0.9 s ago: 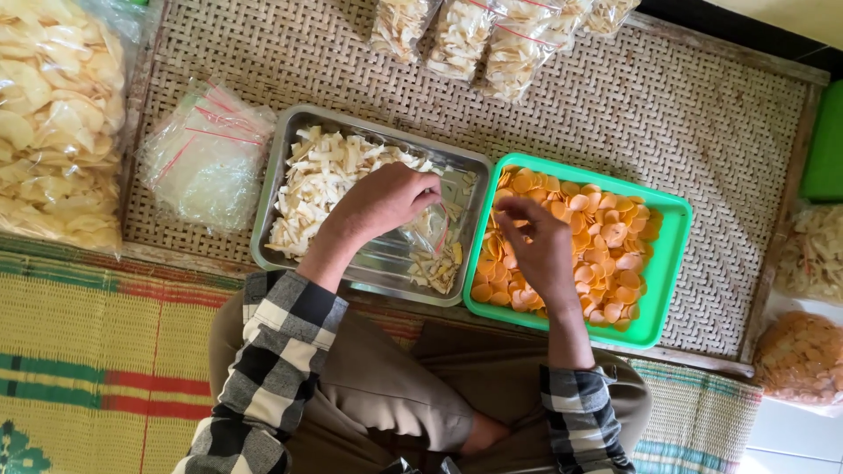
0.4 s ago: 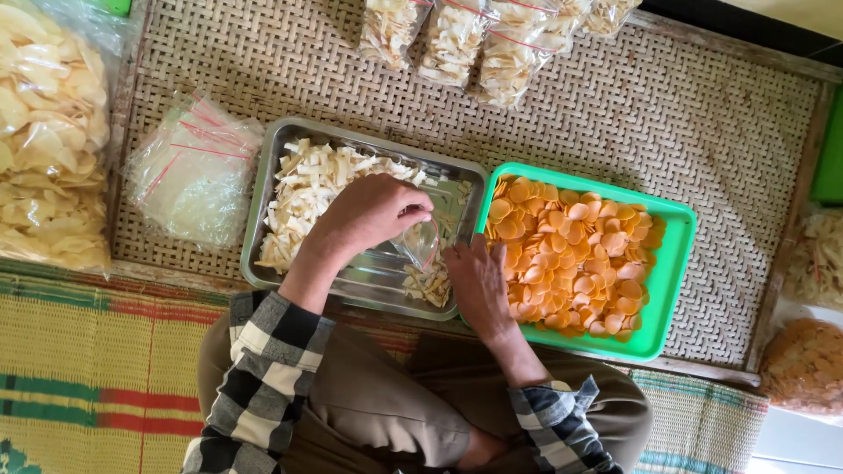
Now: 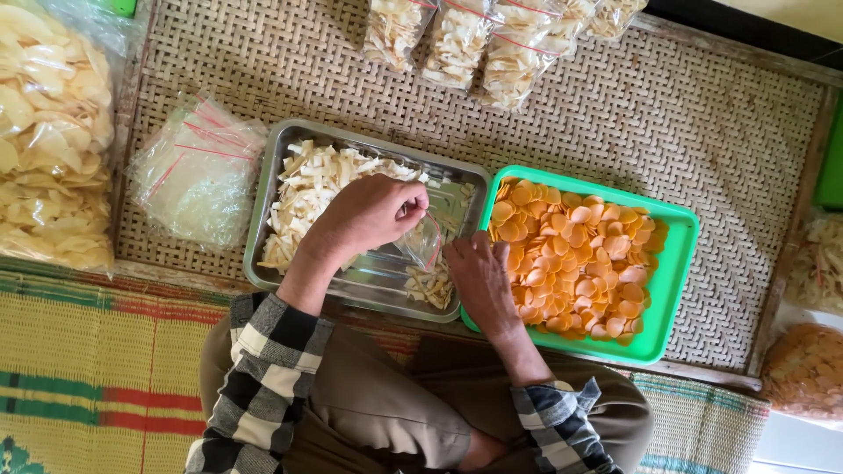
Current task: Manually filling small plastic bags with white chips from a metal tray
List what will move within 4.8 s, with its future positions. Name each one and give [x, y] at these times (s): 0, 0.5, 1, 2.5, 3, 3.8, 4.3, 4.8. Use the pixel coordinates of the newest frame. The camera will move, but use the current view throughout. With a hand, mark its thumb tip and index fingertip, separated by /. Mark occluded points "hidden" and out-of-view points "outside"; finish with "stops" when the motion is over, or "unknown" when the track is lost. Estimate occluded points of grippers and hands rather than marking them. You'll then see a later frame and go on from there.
small clear zip bag with white chips: [421, 242] [425, 246] [427, 262] [405, 248] [418, 267] [422, 256] [428, 260] [430, 257]
left hand: [415, 213]/[418, 213] [420, 218]/[422, 219] [435, 239]/[436, 239] [391, 240]/[393, 231] [428, 240]/[422, 236] [429, 230]/[424, 231] [438, 235]/[431, 237] [430, 232]/[428, 230]
right hand: [455, 265]/[450, 260] [461, 251]/[458, 253] [459, 271]/[447, 271] [462, 297]/[463, 285] [459, 277]/[446, 267] [452, 276]/[448, 268] [442, 268]/[444, 256] [458, 252]/[447, 234]

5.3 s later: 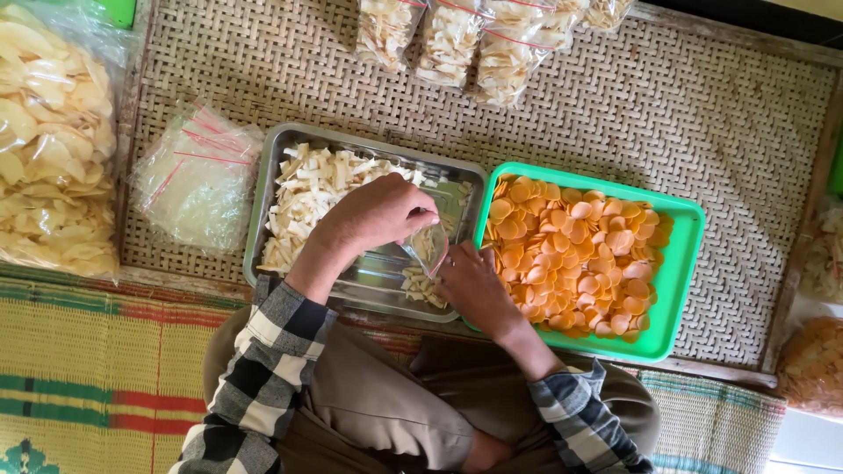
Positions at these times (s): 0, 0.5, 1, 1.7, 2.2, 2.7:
right hand: [439, 290]/[443, 274] [427, 278]/[437, 274] [425, 299]/[435, 277] [438, 261]/[441, 257] [450, 265]/[444, 263] [441, 287]/[441, 284]

